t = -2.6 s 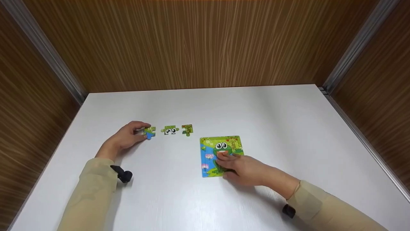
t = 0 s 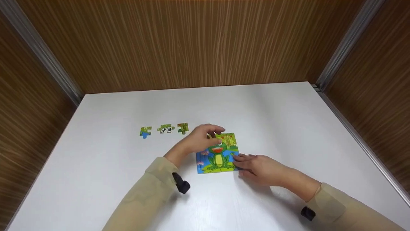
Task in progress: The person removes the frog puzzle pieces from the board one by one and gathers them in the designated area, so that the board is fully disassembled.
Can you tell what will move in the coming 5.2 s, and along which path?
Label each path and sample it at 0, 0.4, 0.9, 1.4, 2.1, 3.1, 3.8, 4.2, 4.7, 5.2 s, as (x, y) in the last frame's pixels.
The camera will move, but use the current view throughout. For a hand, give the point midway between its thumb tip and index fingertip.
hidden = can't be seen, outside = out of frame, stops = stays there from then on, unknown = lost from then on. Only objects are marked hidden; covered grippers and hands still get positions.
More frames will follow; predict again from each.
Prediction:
green and blue pond puzzle piece: (231, 151) (231, 151) (232, 151) (232, 151) (231, 151) (231, 150) (230, 149) (231, 148) (230, 145) (230, 141)
left hand: (226, 134) (232, 143) (233, 148) (234, 149) (234, 149) (235, 148) (234, 147) (233, 147) (232, 143) (233, 139)

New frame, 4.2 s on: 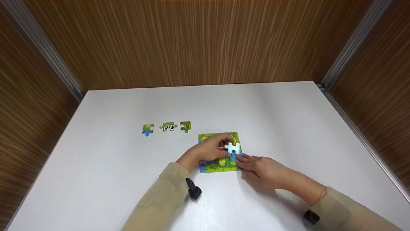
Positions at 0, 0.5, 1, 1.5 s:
green and blue pond puzzle piece: (234, 148) (234, 144) (234, 140) (233, 134)
left hand: (236, 147) (236, 142) (236, 138) (235, 133)

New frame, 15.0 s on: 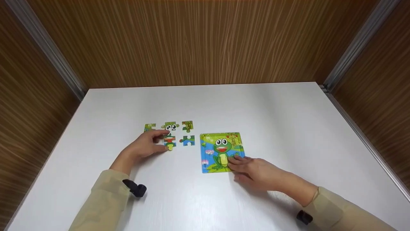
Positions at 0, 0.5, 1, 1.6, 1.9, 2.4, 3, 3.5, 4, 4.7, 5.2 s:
left hand: (172, 139) (172, 139) (172, 139) (180, 132) (205, 139) (218, 149) stops

